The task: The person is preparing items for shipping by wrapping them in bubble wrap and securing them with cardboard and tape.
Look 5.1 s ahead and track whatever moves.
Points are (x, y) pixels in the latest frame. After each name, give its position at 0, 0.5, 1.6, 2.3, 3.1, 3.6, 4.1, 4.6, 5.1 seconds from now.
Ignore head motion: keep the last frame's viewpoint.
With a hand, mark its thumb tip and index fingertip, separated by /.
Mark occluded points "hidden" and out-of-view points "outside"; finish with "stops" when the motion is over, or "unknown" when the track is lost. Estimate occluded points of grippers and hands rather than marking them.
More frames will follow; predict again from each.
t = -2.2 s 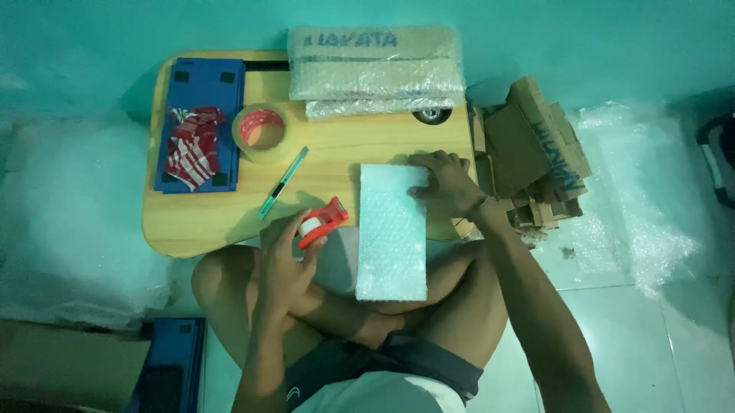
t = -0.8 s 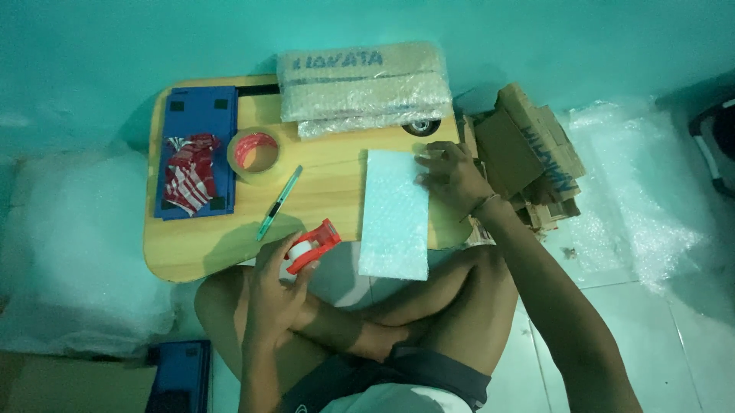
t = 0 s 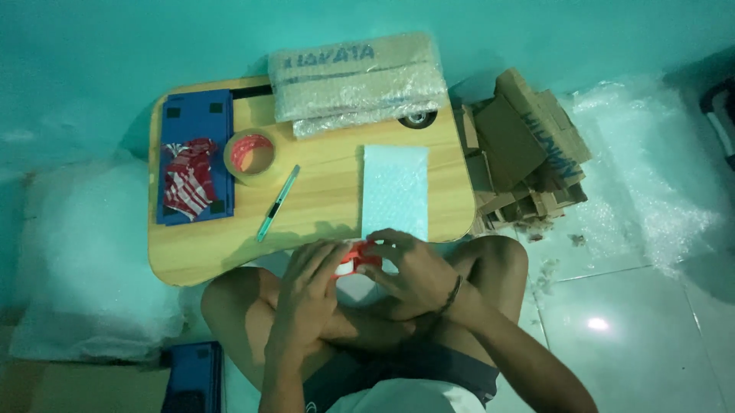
red tape dispenser: (356, 259) (355, 266) (367, 269) (374, 270) (308, 222) stops
left hand: (335, 275)/(348, 242) (330, 271)/(350, 249) (353, 274)/(362, 252) (365, 280)/(370, 255) (314, 234)/(294, 213) (395, 262)/(399, 249) (408, 260)/(407, 266) (372, 231)/(371, 229) (414, 158)/(413, 156)
right hand: (365, 272)/(366, 256) (390, 275)/(394, 281) (404, 280)/(411, 279) (407, 278)/(416, 283) (457, 259)/(415, 227) (492, 253)/(406, 234) (449, 250)/(416, 263) (410, 186)/(416, 154) (414, 188)/(416, 165)

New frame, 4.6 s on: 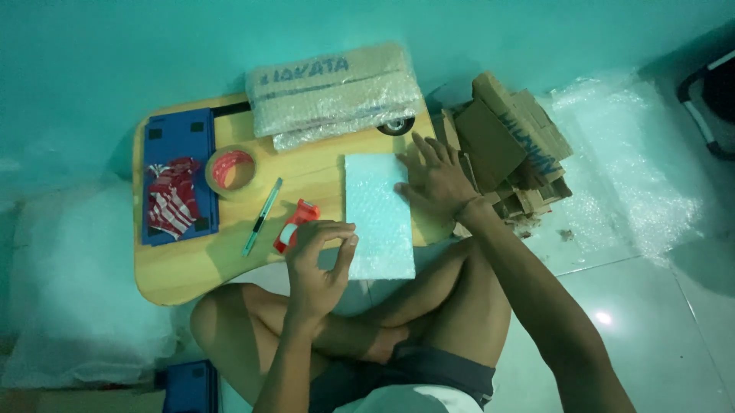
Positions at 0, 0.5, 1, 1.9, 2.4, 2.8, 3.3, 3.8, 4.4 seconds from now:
left hand: (354, 237)/(353, 235) (396, 159)/(395, 158) (401, 188)/(398, 182) (380, 186)/(384, 171) (384, 174)/(392, 158) (368, 219)/(368, 201) (345, 297)/(333, 279) (359, 271)/(364, 262) (362, 269)/(363, 259)
right hand: (395, 188)/(400, 155) (398, 189)/(400, 166) (396, 194)/(399, 163) (399, 181)/(398, 162) (406, 176)/(413, 142) (401, 176)/(408, 152) (399, 174)/(404, 153) (398, 186)/(411, 152) (395, 268)/(417, 227)

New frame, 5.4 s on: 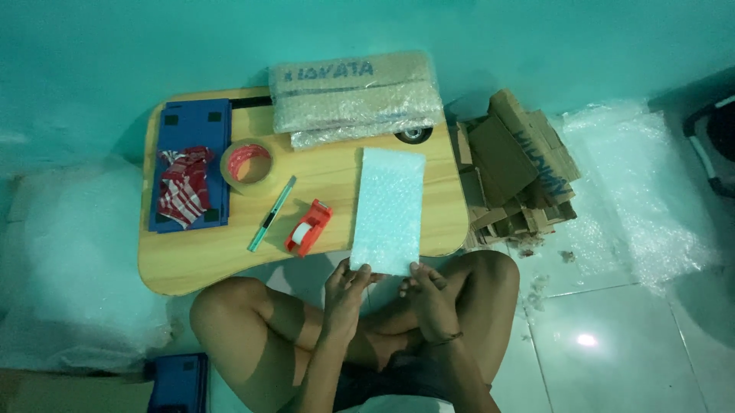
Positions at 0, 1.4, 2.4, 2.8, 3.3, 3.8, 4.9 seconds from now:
white bubble-wrapped packet: (388, 211) (396, 217) (396, 217) (396, 217) (396, 217) (389, 235) (497, 238)
creased cardboard sheet: (517, 153) (516, 151) (605, 194) (576, 183) (318, 146) (299, 158) (313, 158)
left hand: (367, 269)/(366, 256) (449, 223)/(443, 229) (513, 242)/(497, 250) (479, 250)/(468, 236) (268, 244)/(264, 230) (257, 250)/(254, 240) (284, 206)/(267, 227)
right hand: (417, 267)/(411, 267) (517, 182)/(521, 171) (697, 211)/(700, 200) (704, 234)/(684, 233) (397, 274)/(410, 209) (398, 246)/(391, 170) (513, 220)/(515, 189)

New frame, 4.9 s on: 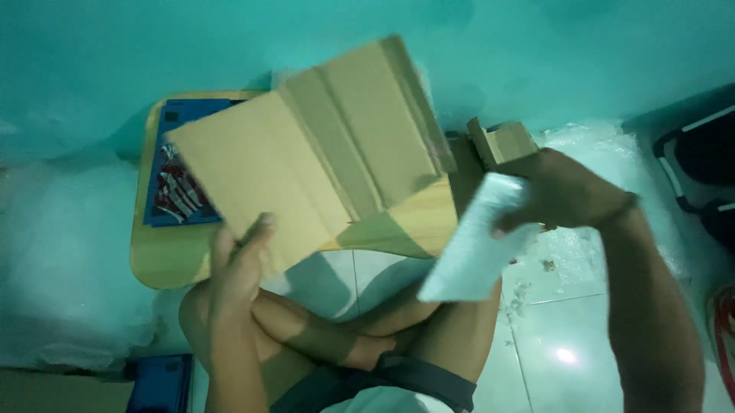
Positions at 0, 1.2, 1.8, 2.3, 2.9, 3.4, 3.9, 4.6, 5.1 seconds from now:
white bubble-wrapped packet: (482, 239) (416, 203) (404, 195) (402, 200) (405, 202) (374, 187) (380, 148) (398, 147) (391, 166)
creased cardboard sheet: (312, 157) (454, 204) (446, 202) (445, 201) (449, 201) (396, 193) (387, 201) (399, 210) (396, 224)
left hand: (280, 204)/(261, 225) (363, 204)/(363, 227) (388, 211)/(367, 238) (391, 209)/(372, 234) (390, 217)/(369, 241) (384, 222)/(380, 246) (369, 207)/(376, 212) (407, 227)/(399, 244) (379, 231)/(379, 239)
right hand: (497, 225)/(498, 197) (397, 185)/(387, 140) (388, 178)/(387, 135) (382, 183)/(369, 138) (532, 200)/(503, 207) (427, 223)/(406, 194) (380, 234)/(381, 207) (419, 272)/(405, 227) (410, 274)/(400, 237)

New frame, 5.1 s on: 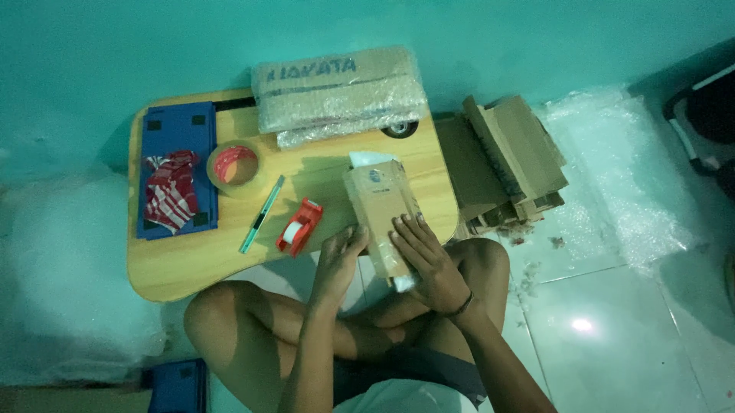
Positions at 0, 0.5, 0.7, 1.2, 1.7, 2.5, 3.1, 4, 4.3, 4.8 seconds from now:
white bubble-wrapped packet: (371, 158) (361, 169) (349, 176) stops
strip of clear packing tape: hidden (376, 260) (376, 260) (382, 264) (376, 264) (382, 265) (371, 277) (360, 264) (367, 279) (360, 284)
left hand: (368, 224)/(371, 231) (357, 252)/(350, 247) (360, 259)/(354, 253) (363, 265)/(363, 268) (358, 267)/(360, 271) (368, 279)/(372, 282) (361, 271)/(365, 280) (350, 256)/(350, 239) (362, 276)/(351, 245) (359, 279)/(346, 244)
right hand: (405, 264)/(391, 229) (399, 268)/(380, 242) (397, 277)/(382, 243) (384, 304)/(387, 245) (380, 290)/(386, 246) (378, 291)/(385, 248) (375, 292)/(381, 263) (374, 277)/(370, 273) (371, 282)/(370, 278) (365, 272)/(381, 283)

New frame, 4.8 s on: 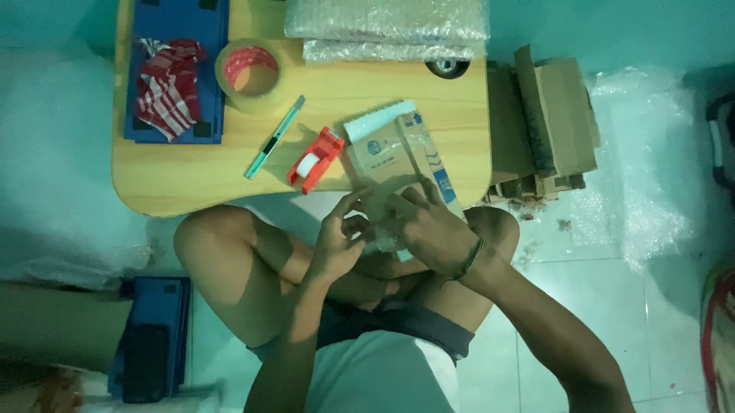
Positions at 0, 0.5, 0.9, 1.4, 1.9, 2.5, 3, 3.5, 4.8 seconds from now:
white bubble-wrapped packet: (379, 118) (379, 118) (379, 118) (379, 118) (379, 118) (379, 118) (379, 118) (379, 118) (391, 106)
strip of clear packing tape: (382, 237) (375, 234) (365, 229) (379, 231) (374, 232) (379, 231) (383, 231) (386, 231) (448, 191)
left hand: (374, 230)/(368, 190) (372, 223)/(373, 185) (354, 218)/(357, 198) (381, 243)/(371, 226) (358, 221)/(361, 215) (381, 238)/(364, 216) (380, 236)/(359, 213) (377, 231)/(364, 215) (384, 219)/(365, 194)
right hand: (390, 226)/(406, 241) (381, 224)/(369, 223) (383, 238)/(372, 224) (385, 222)/(381, 212) (387, 231)/(371, 226) (378, 228)/(375, 222) (377, 231)/(373, 225) (392, 225)/(385, 228) (481, 154)/(474, 161)

